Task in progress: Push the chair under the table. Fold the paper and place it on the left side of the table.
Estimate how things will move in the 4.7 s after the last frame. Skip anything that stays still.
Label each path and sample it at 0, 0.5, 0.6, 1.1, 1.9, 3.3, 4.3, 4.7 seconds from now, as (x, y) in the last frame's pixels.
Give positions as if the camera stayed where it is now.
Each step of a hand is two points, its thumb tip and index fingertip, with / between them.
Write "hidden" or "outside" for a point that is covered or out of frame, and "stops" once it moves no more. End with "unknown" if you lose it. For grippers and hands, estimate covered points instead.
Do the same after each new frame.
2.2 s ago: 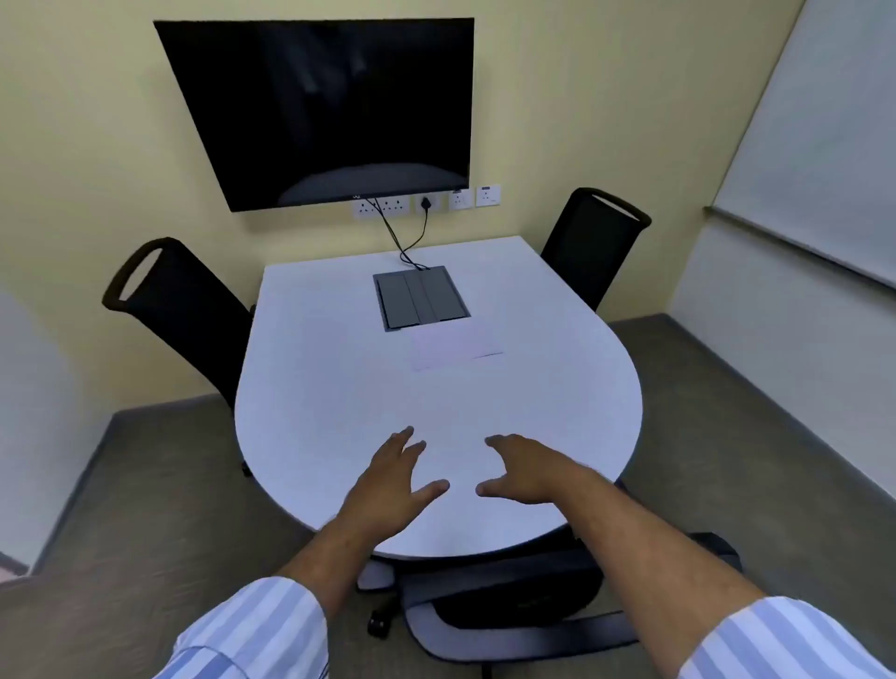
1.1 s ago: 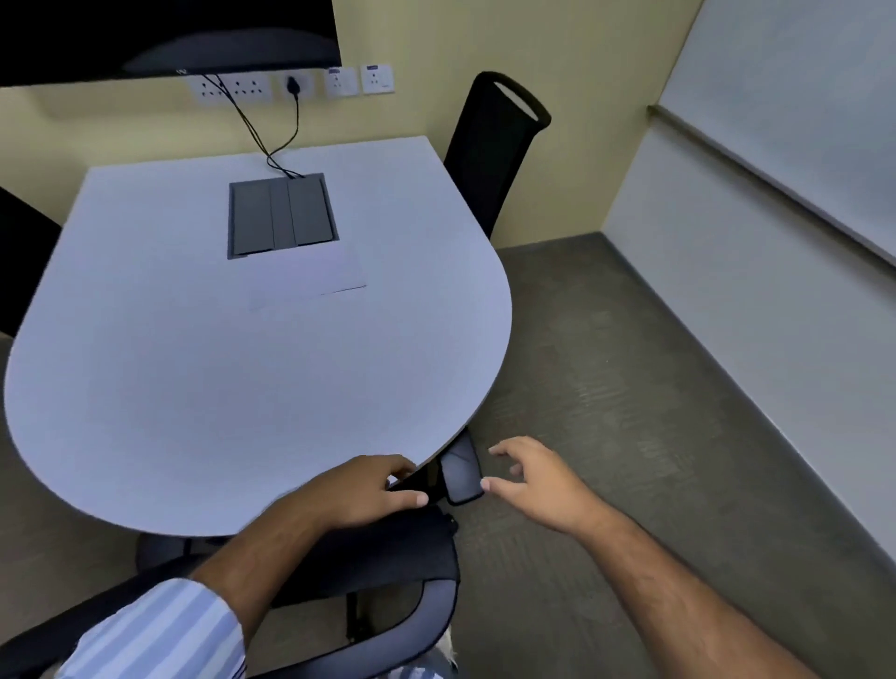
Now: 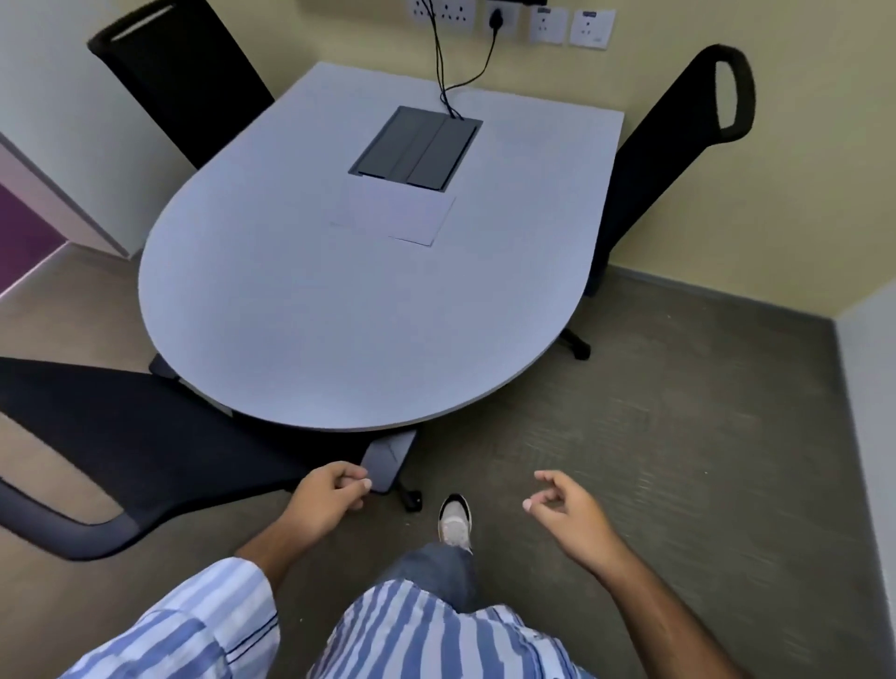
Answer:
white paper sheet: (395, 211) (395, 211) (395, 211) (395, 211) (395, 211) (397, 198) (407, 187) (377, 203)
left hand: (363, 487)/(361, 485) (407, 403)/(403, 401) (408, 379)/(403, 377) (411, 283)/(405, 286) (446, 244)/(444, 252) (425, 235)/(426, 230) (411, 231)/(408, 222) (336, 245)/(328, 242)
right hand: (527, 509)/(532, 488) (540, 397)/(543, 381) (535, 368)/(536, 354) (489, 259)/(487, 252) (467, 219)/(462, 215) (447, 190)/(448, 190) (439, 197)/(433, 204) (401, 197)/(399, 197)

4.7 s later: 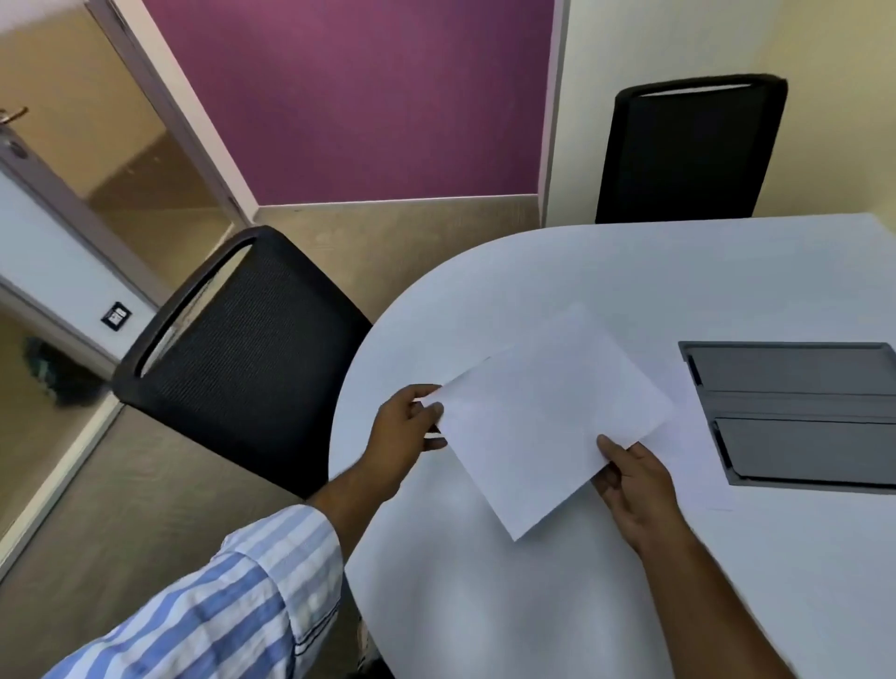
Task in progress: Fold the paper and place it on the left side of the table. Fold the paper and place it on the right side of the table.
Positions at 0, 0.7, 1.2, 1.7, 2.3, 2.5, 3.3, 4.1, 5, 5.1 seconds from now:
white paper sheet: (550, 417) (464, 410) (469, 410) (467, 397) stops
white paper sheet: (693, 462) (693, 462) (693, 462) (693, 462) (693, 462) (693, 462) (693, 462) (693, 462) (714, 424) (712, 421)
left hand: (433, 406)/(438, 395) (396, 419)/(398, 407) (400, 422)/(402, 393) (408, 429)/(421, 401) (409, 445)/(427, 409) (415, 441)/(430, 402) (486, 470)/(496, 451) (584, 557)/(575, 539) (624, 486)/(617, 492) (619, 489)/(620, 490)
right hand: (593, 440)/(595, 438) (481, 447)/(483, 454) (473, 443)/(478, 447) (474, 444)/(504, 434) (461, 448)/(500, 421) (463, 448)/(500, 418) (548, 528)/(595, 518) (693, 564)/(696, 561) (735, 503)/(748, 500) (731, 499)/(743, 492)

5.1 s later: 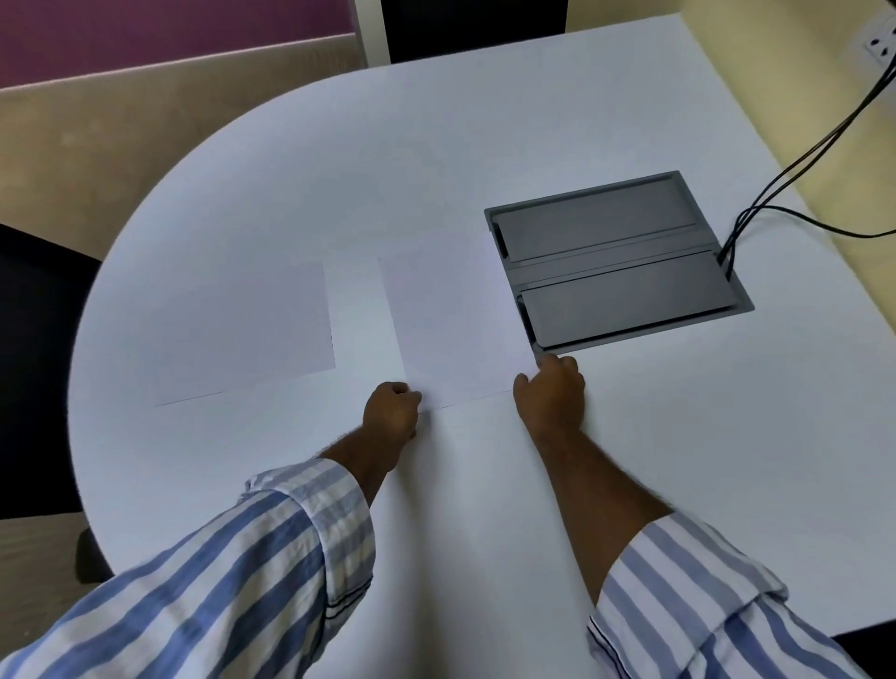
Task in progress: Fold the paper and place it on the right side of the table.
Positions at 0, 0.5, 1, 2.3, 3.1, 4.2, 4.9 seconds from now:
white paper sheet: (455, 322) (457, 316) (470, 325) (469, 467) (656, 452) (709, 468) (711, 455)
left hand: (415, 401)/(412, 403) (421, 396)/(418, 397) (418, 394)/(409, 413) (404, 548)/(407, 536) (582, 494)/(586, 476) (662, 484)/(645, 465) (667, 507)/(660, 452)
right hand: (527, 377)/(541, 365) (536, 369)/(537, 366) (560, 363)/(557, 363) (586, 588)/(584, 585) (858, 588)/(872, 584) (832, 533)/(839, 528) (762, 518)/(786, 494)

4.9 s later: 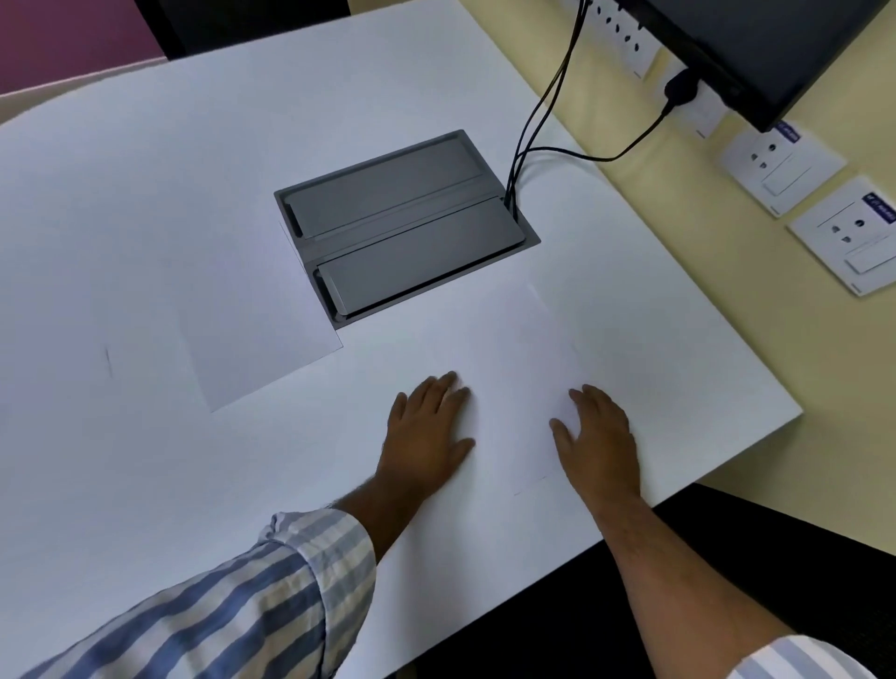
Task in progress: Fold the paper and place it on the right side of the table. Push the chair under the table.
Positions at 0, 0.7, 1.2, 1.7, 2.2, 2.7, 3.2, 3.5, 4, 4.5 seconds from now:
left hand: (470, 438)/(460, 388) (475, 435)/(465, 384) (477, 464)/(454, 398) (440, 509)/(402, 447) (238, 619)/(205, 574) outside outside outside outside outside
right hand: (558, 426)/(578, 399) (554, 425)/(580, 398) (548, 423)/(576, 389) (504, 452)/(528, 408) (382, 514)/(407, 458) outside/(134, 659) outside outside outside outside

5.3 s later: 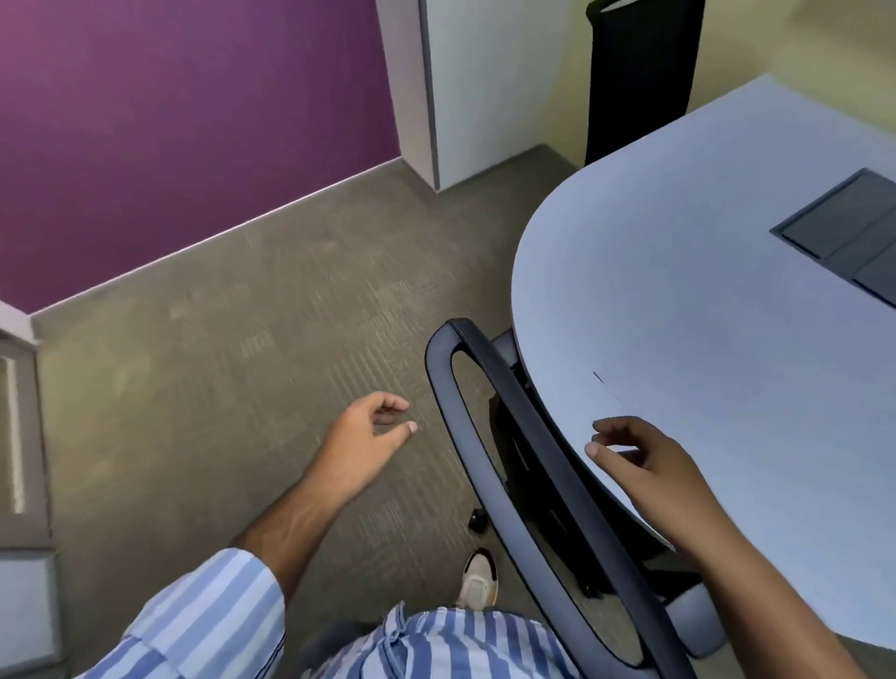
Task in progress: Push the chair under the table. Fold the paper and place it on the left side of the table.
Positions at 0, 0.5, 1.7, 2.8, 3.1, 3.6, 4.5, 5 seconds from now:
left hand: (413, 423)/(407, 411) (398, 293)/(394, 278) (528, 161)/(538, 156) (665, 238)/(665, 244) (681, 230)/(684, 235) (680, 213)/(685, 217) (777, 253)/(808, 250) (769, 262)/(808, 256)
right hand: (593, 444)/(596, 428) (511, 319)/(531, 312) (564, 237)/(598, 240) (655, 263)/(672, 289) (672, 252)/(688, 276) (675, 240)/(690, 262) (742, 267)/(768, 298) (765, 257)/(782, 280)

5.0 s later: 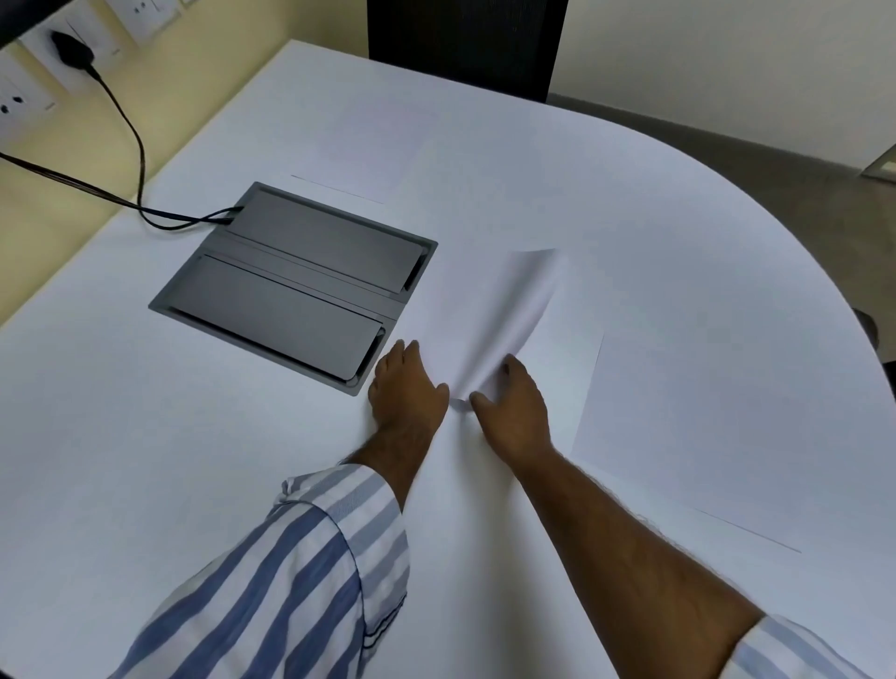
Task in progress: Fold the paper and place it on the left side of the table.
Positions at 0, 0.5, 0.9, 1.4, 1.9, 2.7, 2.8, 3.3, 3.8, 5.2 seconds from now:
white paper sheet: (479, 322) (481, 328) (487, 334) (483, 333) (458, 340) (306, 477) (274, 489) (200, 520) (216, 503) (233, 466)
left hand: (443, 384)/(409, 342) (448, 391)/(413, 354) (437, 386)/(398, 338) (410, 368)/(402, 348) (344, 430)/(333, 406) outside outside outside (44, 592)/(40, 569) (89, 553)/(86, 500)
right hand: (474, 393)/(496, 364) (507, 364)/(529, 357) (516, 381)/(516, 372) (525, 396)/(524, 402) (510, 448)/(525, 468) (371, 665)/outside outside outside (178, 630)/(177, 664) (196, 553)/(224, 549)

